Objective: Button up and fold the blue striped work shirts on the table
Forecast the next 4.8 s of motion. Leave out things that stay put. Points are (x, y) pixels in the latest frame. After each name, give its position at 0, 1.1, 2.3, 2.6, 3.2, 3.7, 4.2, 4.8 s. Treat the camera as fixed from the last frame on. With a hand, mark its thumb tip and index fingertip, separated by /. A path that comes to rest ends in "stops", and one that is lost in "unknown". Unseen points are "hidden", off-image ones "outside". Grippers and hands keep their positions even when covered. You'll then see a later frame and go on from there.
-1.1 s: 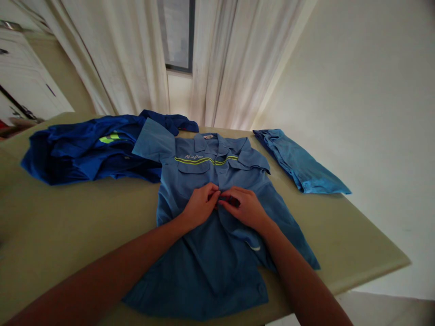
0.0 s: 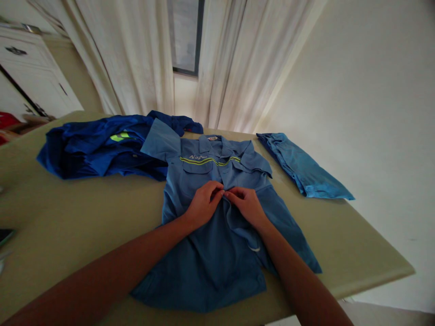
light blue work shirt with yellow chest stripes: (219, 206) (219, 204) (220, 204) (220, 205) (220, 204) (219, 204) (217, 209) (213, 228)
left hand: (223, 191)/(224, 191) (223, 189)/(221, 194) (222, 191)/(225, 190) (221, 191)/(223, 190) (221, 192)/(223, 191) (220, 185)/(224, 182) (171, 229)/(169, 224) (201, 216)/(200, 214)
right hand: (225, 193)/(226, 198) (226, 192)/(228, 194) (225, 192)/(225, 194) (224, 192)/(226, 193) (225, 192)/(225, 195) (228, 191)/(228, 192) (222, 202)/(225, 200) (217, 192)/(218, 191)

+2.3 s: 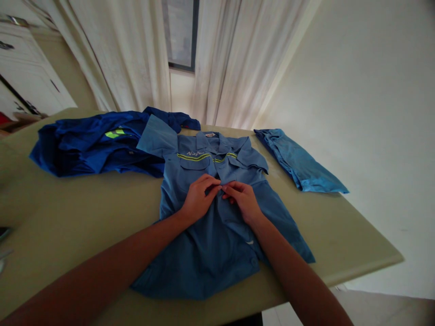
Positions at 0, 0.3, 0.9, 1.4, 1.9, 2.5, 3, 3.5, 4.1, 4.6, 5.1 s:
light blue work shirt with yellow chest stripes: (217, 199) (217, 200) (217, 199) (217, 199) (214, 204) (210, 223) (214, 214) (214, 208) stops
left hand: (219, 186)/(222, 186) (218, 186)/(220, 185) (218, 187)/(220, 186) (217, 181)/(221, 178) (169, 224)/(167, 219) (198, 211)/(197, 209) (221, 176)/(218, 179) (218, 177)/(216, 176) (220, 176)/(217, 177) (215, 176)/(214, 177) (216, 177)/(216, 178)
right hand: (222, 188)/(222, 190) (221, 187)/(223, 189) (222, 187)/(223, 190) (225, 186)/(226, 187) (219, 198)/(223, 195) (215, 188)/(215, 187) (221, 179)/(222, 182) (222, 179)/(217, 177) (224, 178)/(219, 177) (218, 180)/(214, 181) (218, 180)/(216, 183)

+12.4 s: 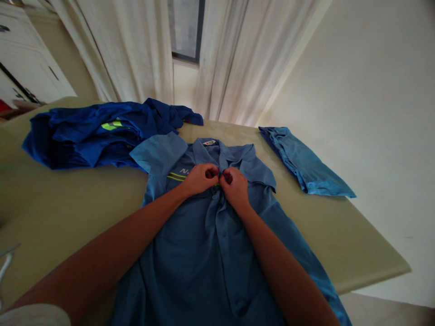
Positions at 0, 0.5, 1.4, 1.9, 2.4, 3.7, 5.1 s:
light blue work shirt with yellow chest stripes: (217, 233) (215, 228) (214, 202) (216, 198) (215, 200) stops
left hand: (216, 179)/(218, 177) (207, 169)/(204, 156) (216, 158)/(217, 152) (216, 155)/(218, 152) (214, 157)/(218, 154) (218, 150)/(219, 151) (219, 151)/(220, 152)
right hand: (222, 177)/(222, 178) (219, 170)/(222, 165) (226, 158)/(226, 158) (223, 152)/(224, 156) (222, 155)/(221, 143) (224, 150)/(225, 152) (224, 151)/(223, 152)

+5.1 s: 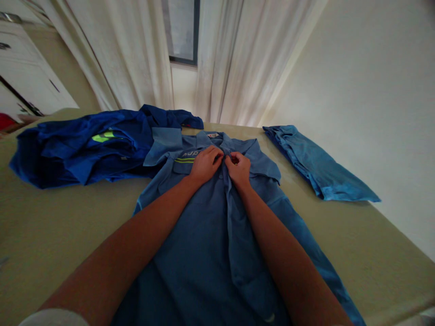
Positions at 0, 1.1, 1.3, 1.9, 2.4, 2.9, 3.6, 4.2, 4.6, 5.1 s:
left hand: (221, 157)/(223, 157) (223, 154)/(223, 156) (221, 156)/(221, 155) (218, 158)/(220, 154) (221, 160)/(222, 154) (220, 158)/(221, 154) (216, 171)/(220, 169) (207, 170)/(220, 171) (225, 182)/(227, 183) (224, 173)/(224, 173)
right hand: (227, 156)/(226, 157) (224, 156)/(224, 158) (222, 158)/(223, 159) (222, 157)/(222, 157) (223, 155)/(224, 155) (222, 155)/(221, 156) (218, 160)/(222, 161) (233, 173)/(231, 164) stops

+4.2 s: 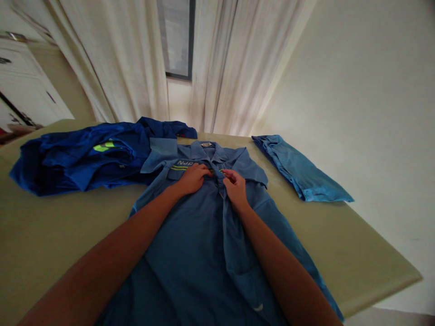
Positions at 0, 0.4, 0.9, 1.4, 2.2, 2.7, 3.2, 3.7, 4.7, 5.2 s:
left hand: (200, 177)/(212, 177) (217, 187)/(218, 188) (215, 179)/(215, 179) (217, 185)/(221, 185) (218, 183)/(219, 182) (219, 185)/(219, 185) (220, 181)/(214, 178) stops
right hand: (223, 178)/(221, 171) (226, 178)/(222, 172) (224, 177)/(222, 173) (225, 186)/(222, 183) (223, 184)/(221, 184) (223, 185)/(222, 184) (218, 184)/(219, 184) stops

